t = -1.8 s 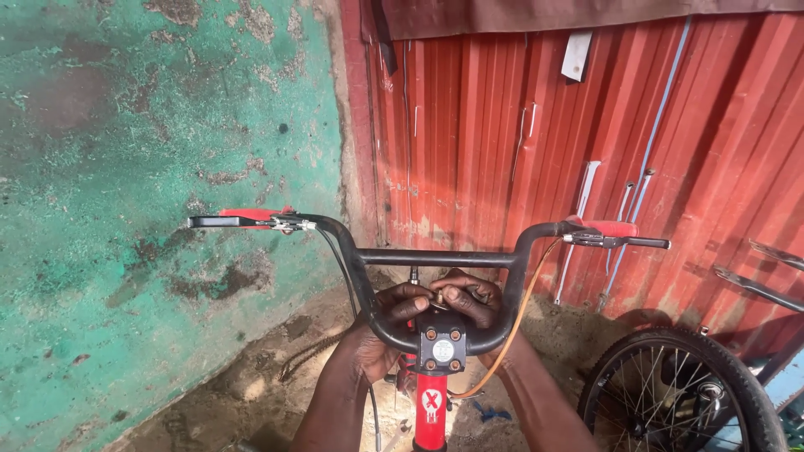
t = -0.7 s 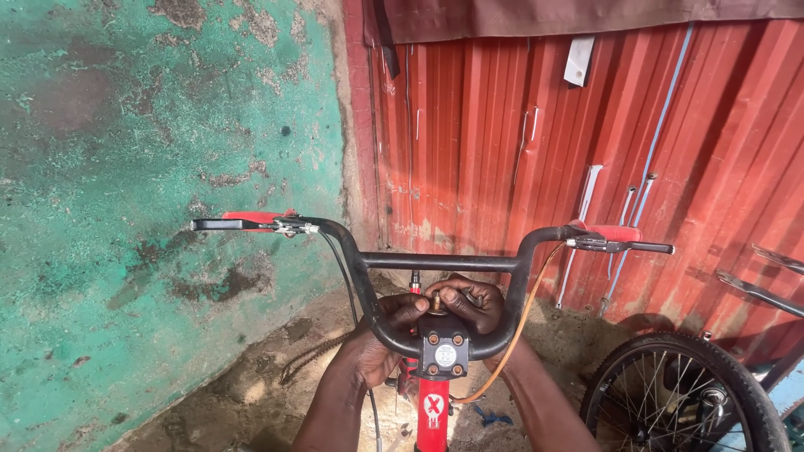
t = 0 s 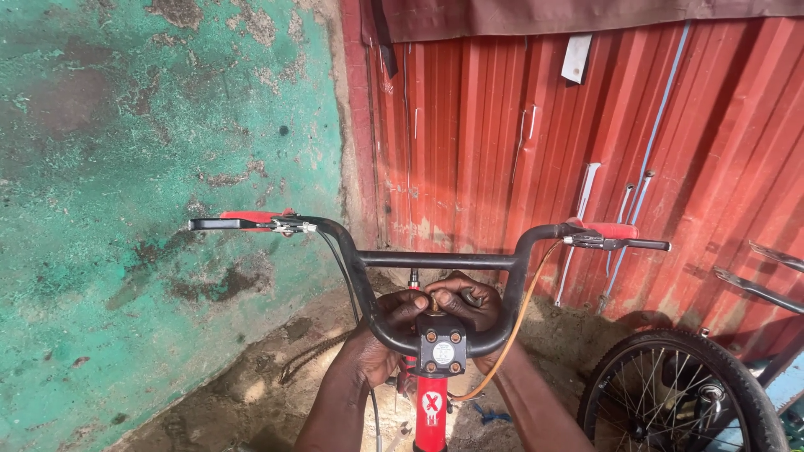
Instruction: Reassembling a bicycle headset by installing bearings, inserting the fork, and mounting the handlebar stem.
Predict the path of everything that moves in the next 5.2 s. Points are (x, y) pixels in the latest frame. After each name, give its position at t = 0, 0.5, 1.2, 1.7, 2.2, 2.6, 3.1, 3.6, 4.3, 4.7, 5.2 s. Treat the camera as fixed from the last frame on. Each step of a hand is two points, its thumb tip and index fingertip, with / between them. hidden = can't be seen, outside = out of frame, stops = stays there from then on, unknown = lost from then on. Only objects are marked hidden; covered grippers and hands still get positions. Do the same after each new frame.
left hand: (427, 303)/(428, 302) (434, 306)/(442, 295) (433, 304)/(441, 301) (432, 305)/(443, 293) (430, 304)/(435, 301) (429, 306)/(436, 302) (431, 306)/(438, 300) (439, 306)/(454, 290) (429, 307)/(442, 299) (433, 309)/(442, 303) (436, 305)/(453, 290)

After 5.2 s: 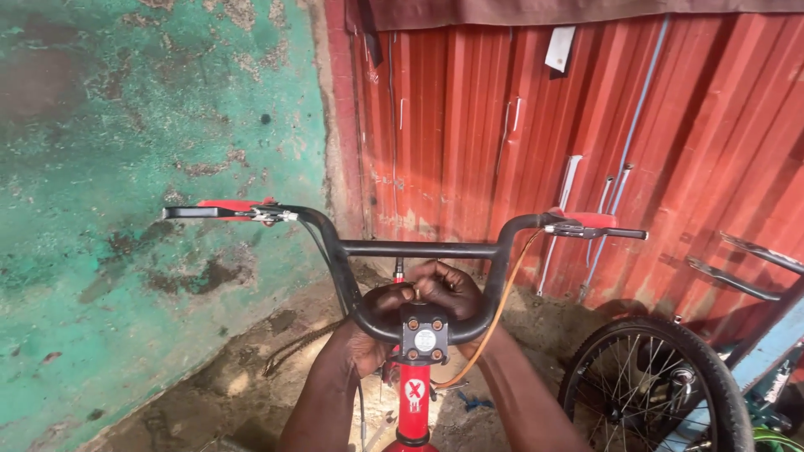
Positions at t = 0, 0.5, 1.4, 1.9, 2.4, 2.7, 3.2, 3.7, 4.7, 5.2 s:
left hand: (412, 292)/(430, 278) (412, 300)/(416, 296) (407, 296)/(417, 294) (405, 293)/(414, 293) (394, 284)/(408, 287) (395, 283)/(411, 284) (400, 288)/(401, 292) (403, 287)/(403, 298) (405, 287)/(418, 289) (404, 283)/(415, 285)

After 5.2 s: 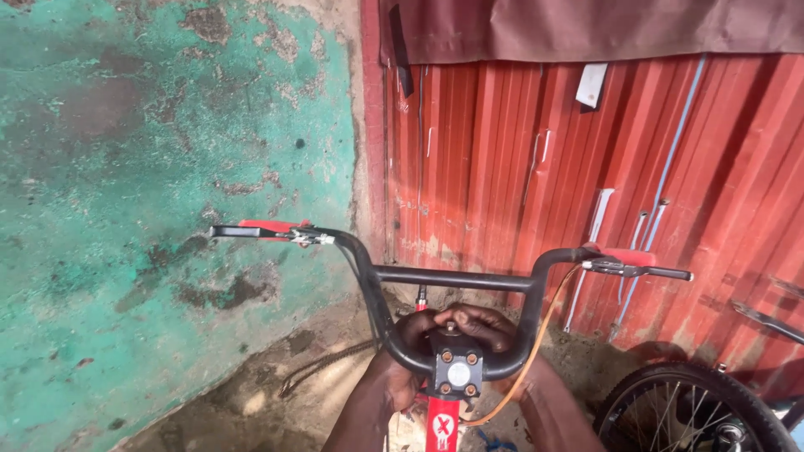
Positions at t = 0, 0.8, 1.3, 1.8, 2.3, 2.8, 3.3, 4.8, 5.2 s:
silver wrench: hidden hidden hidden (493, 316) (491, 315) (476, 334) (518, 310) (517, 303) (501, 305)
left hand: (440, 315)/(450, 318) (436, 322)/(439, 335) (434, 319)/(443, 334) (429, 305)/(450, 330) (437, 313)/(461, 318) (434, 311)/(457, 325) (442, 319)/(469, 332) (455, 321)/(445, 337) (453, 320)/(465, 327)
right hand: (453, 319)/(435, 318) (445, 319)/(457, 331) (461, 303)/(461, 316) (539, 308)/(546, 299) (514, 295)/(507, 296) (468, 347)/(464, 343) (501, 299)/(497, 308) (523, 305)/(511, 295) (511, 298)/(499, 298)

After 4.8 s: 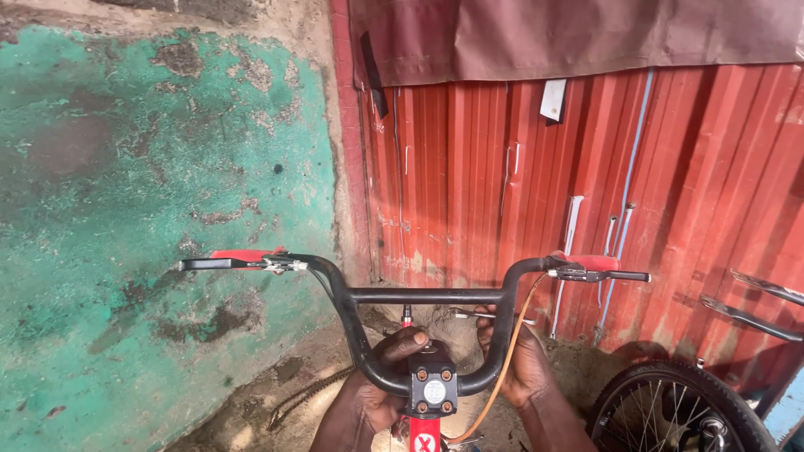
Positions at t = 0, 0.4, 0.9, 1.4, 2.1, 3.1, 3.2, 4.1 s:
silver wrench: (492, 315) (477, 319) (480, 321) (479, 322) (474, 324) (470, 332) (470, 334) (494, 328)
left hand: (428, 339)/(419, 356) (427, 338)/(440, 343) (429, 338)/(439, 343) (428, 339)/(441, 346) (432, 339)/(440, 338) (427, 346)/(431, 352) stops
right hand: (498, 317)/(486, 308) (486, 311)/(474, 311) (490, 310)/(477, 312) (488, 311)/(476, 313) (485, 311)/(475, 313) (475, 322)/(466, 326) (472, 325)/(462, 330) (511, 337)/(488, 320)

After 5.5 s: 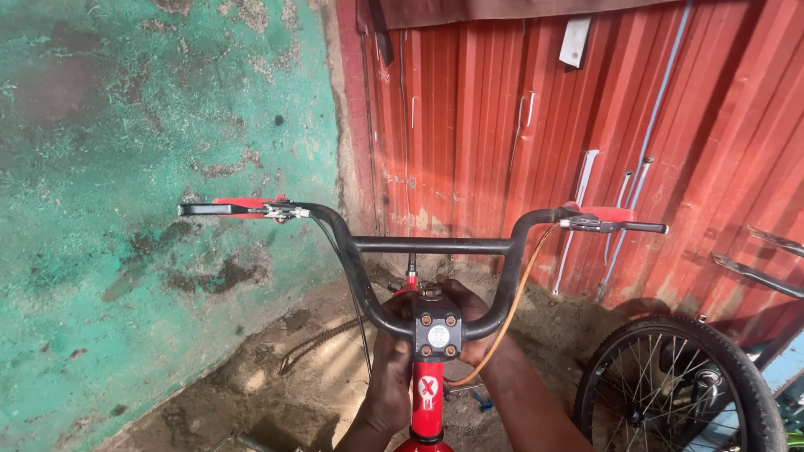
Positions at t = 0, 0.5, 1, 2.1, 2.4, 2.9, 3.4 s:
silver wrench: hidden hidden (470, 285) (498, 294) (472, 293) (474, 297) (490, 305)
left hand: (402, 339)/(414, 295) (408, 347)/(414, 286) (432, 333)/(429, 286) (432, 338)/(433, 291) (428, 340)/(431, 291) (426, 337)/(430, 293) (437, 333)/(431, 291)
right hand: (438, 276)/(411, 296) (439, 272)/(429, 288) (491, 269)/(479, 270) (495, 299)/(484, 288) (481, 291)/(471, 288) (485, 304)/(456, 290) (535, 312)/(495, 295)

